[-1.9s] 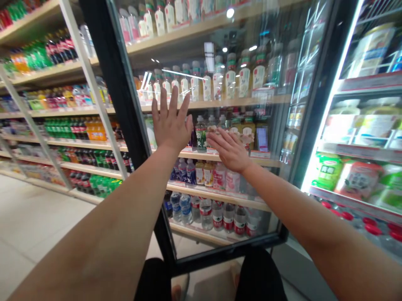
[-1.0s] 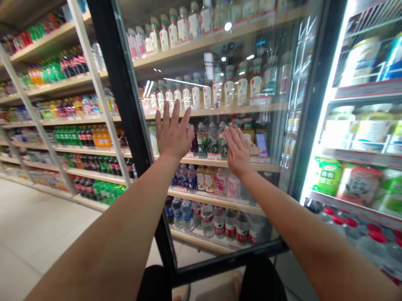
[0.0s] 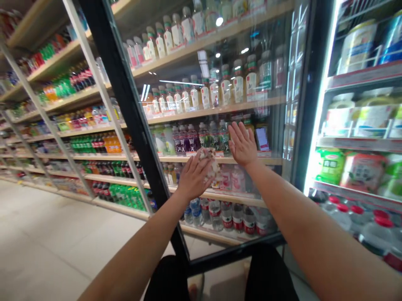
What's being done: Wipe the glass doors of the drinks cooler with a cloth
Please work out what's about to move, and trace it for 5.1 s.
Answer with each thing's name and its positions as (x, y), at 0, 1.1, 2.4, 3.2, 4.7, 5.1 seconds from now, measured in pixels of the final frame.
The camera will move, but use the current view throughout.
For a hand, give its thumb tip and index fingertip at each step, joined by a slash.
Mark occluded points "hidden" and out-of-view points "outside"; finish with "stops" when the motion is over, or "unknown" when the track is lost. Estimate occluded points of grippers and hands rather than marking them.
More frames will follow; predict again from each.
crumpled whitish cloth: (206, 164) (198, 159) (208, 180) (193, 164) (209, 170) (191, 145)
left hand: (209, 171)/(213, 159) (199, 164)/(210, 153) (209, 182)/(220, 174) (202, 173)/(207, 160) (212, 175)/(220, 163) (202, 157)/(207, 143)

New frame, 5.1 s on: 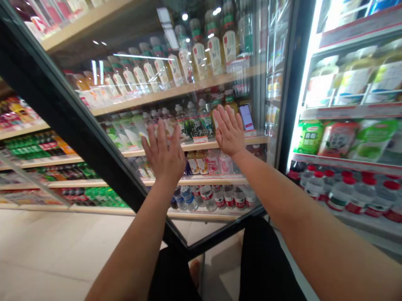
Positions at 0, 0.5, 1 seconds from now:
crumpled whitish cloth: (163, 134) (168, 120) (167, 113)
left hand: (180, 146)/(184, 129) (179, 136)/(174, 112) (182, 131)/(182, 109)

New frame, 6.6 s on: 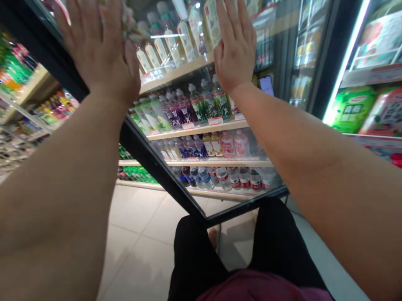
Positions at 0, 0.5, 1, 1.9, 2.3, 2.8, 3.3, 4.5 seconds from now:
crumpled whitish cloth: (122, 21) (133, 24) (115, 2) (153, 49) (157, 54) (155, 55) (138, 41) (163, 68)
left hand: (131, 52)/outside (147, 60)/(144, 12) (134, 40)/outside (164, 77)/(158, 35) (162, 79)/(157, 36) (155, 77)/(152, 36) (150, 72)/(140, 29) (169, 89)/(172, 60)
right hand: (230, 50)/(218, 3) (222, 50)/(215, 6) (217, 50)/(212, 6) (217, 51)/(214, 4) (221, 48)/(216, 4) (217, 44)/(207, 1) (221, 42)/(214, 6) (222, 44)/(215, 7)

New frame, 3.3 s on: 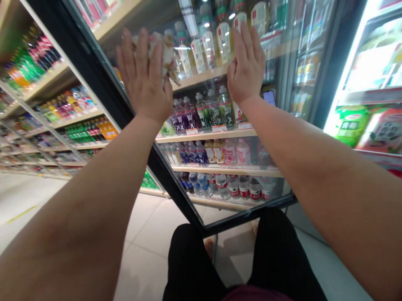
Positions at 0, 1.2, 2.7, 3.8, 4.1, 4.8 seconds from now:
crumpled whitish cloth: (161, 54) (180, 78) (188, 87) (216, 63) (215, 50) (196, 51)
left hand: (167, 81)/(165, 44) (183, 96)/(189, 71) (188, 103)/(194, 78) (200, 99)/(190, 56) (202, 96)/(185, 46) (196, 92)/(177, 52)
right hand: (234, 60)/(230, 30) (235, 61)/(231, 31) (228, 63)/(226, 26) (220, 78)/(212, 66) (217, 73)/(202, 50) (206, 71)/(185, 54)

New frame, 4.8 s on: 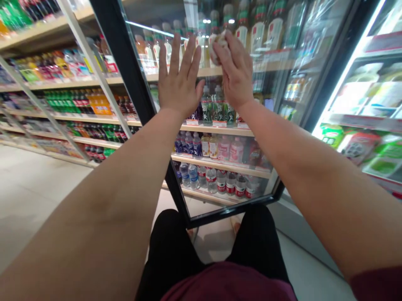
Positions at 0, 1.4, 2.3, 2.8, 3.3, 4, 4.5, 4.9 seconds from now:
crumpled whitish cloth: (220, 48) (232, 37) (231, 43) (227, 51) (219, 62) (234, 59) (225, 71) (252, 39)
left hand: (213, 84)/(204, 44) (205, 87)/(203, 44) stops
right hand: (224, 67)/(209, 48) (231, 50)/(229, 27) (231, 60)/(226, 42) (227, 64)/(220, 53) (220, 72)/(213, 61) (231, 71)/(221, 61) (223, 84)/(213, 75) (247, 54)/(241, 39)

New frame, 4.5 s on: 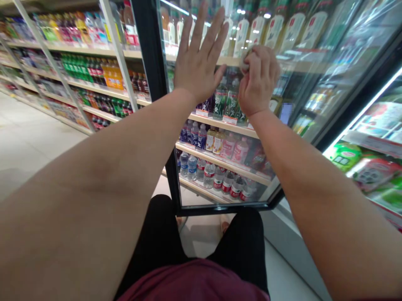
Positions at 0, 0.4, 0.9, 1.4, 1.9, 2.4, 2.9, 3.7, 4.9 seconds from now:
crumpled whitish cloth: (251, 61) (290, 28) (269, 47) (265, 63) (242, 81) (243, 83) (258, 58) (273, 42) (255, 66)
left hand: (227, 71)/(232, 21) (227, 73)/(236, 23) (222, 70)/(233, 20) (224, 71)/(232, 23) (221, 69)/(230, 22) (222, 71)/(229, 22) (226, 71)/(233, 24) (227, 71)/(233, 21) (222, 69)/(224, 24)
right hand: (245, 76)/(236, 63) (281, 46)/(277, 26) (263, 61)/(255, 44) (261, 76)/(254, 57) (240, 92)/(232, 82) (244, 94)/(236, 85) (257, 70)/(248, 58) (265, 61)/(262, 41) (249, 84)/(243, 67)

